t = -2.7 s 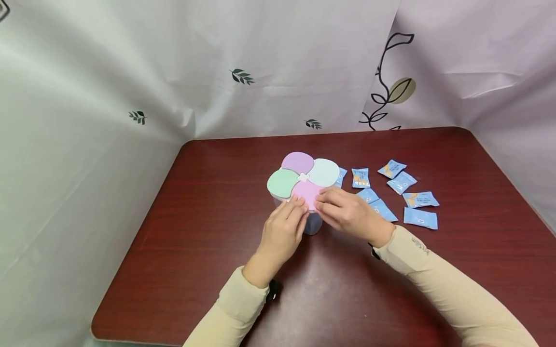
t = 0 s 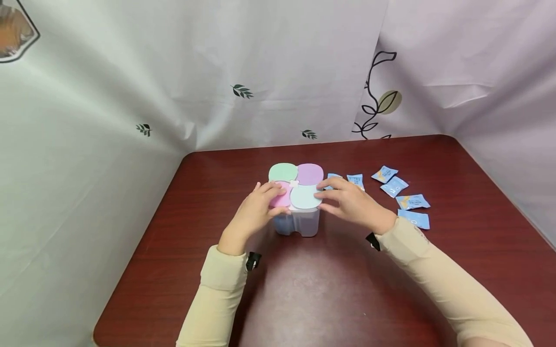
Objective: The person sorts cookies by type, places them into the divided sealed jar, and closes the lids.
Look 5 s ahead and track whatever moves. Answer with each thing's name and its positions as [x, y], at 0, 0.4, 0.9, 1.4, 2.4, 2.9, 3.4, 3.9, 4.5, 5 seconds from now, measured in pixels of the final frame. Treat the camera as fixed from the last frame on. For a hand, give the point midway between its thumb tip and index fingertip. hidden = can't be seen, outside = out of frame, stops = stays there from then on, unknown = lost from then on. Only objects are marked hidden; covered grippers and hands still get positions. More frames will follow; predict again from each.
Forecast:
light blue cookie packet: [357, 200] [357, 200] [357, 200] [357, 200] [357, 200] [355, 205] [358, 200] [355, 183] [333, 178] [304, 184]
left hand: [284, 203] [284, 202] [295, 202] [292, 189] [287, 180] stops
right hand: [315, 204] [313, 208] [311, 203] [308, 185] [362, 199] [362, 207] [368, 200] [367, 178] [346, 171] [317, 176]

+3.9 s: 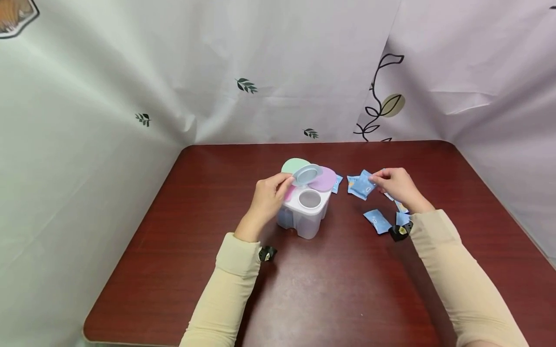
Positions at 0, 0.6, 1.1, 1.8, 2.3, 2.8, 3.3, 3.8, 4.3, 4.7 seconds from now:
light blue cookie packet: [362, 185] [346, 181] [319, 185] [313, 187] [307, 198] hidden hidden hidden hidden hidden
right hand: [370, 180] [351, 173] [323, 176] [313, 183] [307, 201] [312, 192] [366, 177] [374, 202] [372, 212] [372, 212]

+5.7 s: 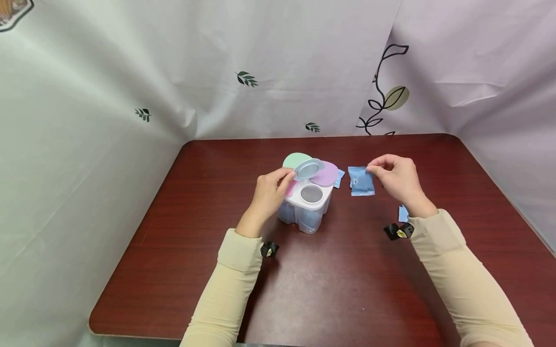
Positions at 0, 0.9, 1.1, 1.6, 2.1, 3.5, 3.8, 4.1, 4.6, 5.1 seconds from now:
light blue cookie packet: [361, 181] [313, 182] [310, 179] [310, 184] [310, 184] [309, 184] [308, 190] [308, 194] stops
right hand: [368, 168] [322, 169] [318, 171] [319, 175] [317, 178] [314, 173] [313, 182] [314, 194] [311, 193] [309, 192]

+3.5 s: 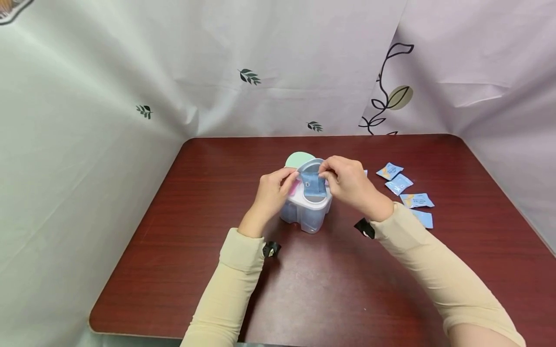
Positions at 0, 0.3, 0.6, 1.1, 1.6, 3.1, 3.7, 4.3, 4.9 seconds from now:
light blue cookie packet: [314, 184] [312, 190] [312, 195] [312, 195] [312, 196] hidden hidden hidden hidden
blue cookie packet with orange picture: [417, 200] [417, 200] [417, 200] [417, 200] [417, 200] [417, 200] [416, 200] [411, 192] [379, 170]
right hand: [318, 173] [316, 182] [318, 194] [315, 193] [312, 192] [416, 184] [425, 200] [419, 190] [388, 161]

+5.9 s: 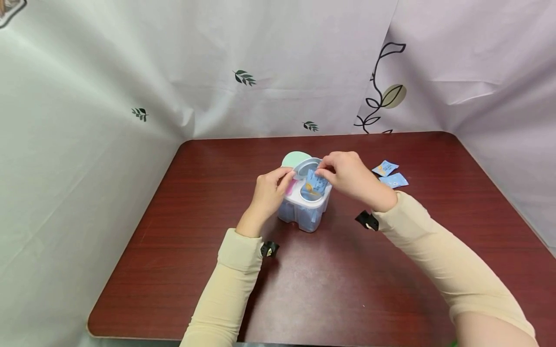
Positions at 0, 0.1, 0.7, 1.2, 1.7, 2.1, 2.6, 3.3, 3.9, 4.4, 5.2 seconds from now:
blue cookie packet with orange picture: [314, 184] [312, 186] [306, 192] hidden hidden hidden hidden hidden hidden hidden hidden
left hand: [292, 172] [292, 172] [292, 172] [291, 172] [292, 173] [293, 173] [293, 173] [293, 173] [303, 193] [305, 195] [319, 201]
right hand: [314, 173] [311, 174] [310, 196] [308, 187] [325, 163] [326, 170] [318, 187] [318, 197] [318, 199] [317, 197] [326, 171]

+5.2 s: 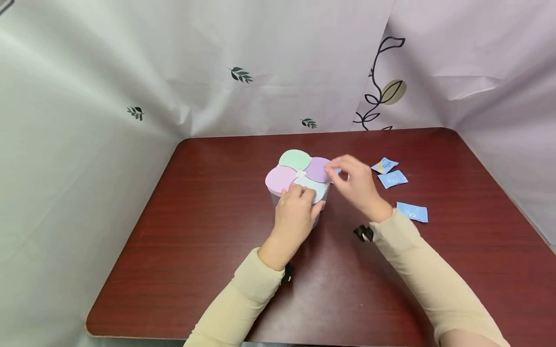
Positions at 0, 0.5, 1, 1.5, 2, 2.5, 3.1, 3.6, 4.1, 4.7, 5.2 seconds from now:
left hand: [316, 200] [311, 203] [290, 209] [295, 208] [295, 207] [289, 205] [288, 201] [285, 183] stops
right hand: [322, 170] [321, 163] [333, 184] [331, 201] [320, 208] [309, 208] [310, 191] [307, 179] [354, 153] [397, 204] [398, 204]

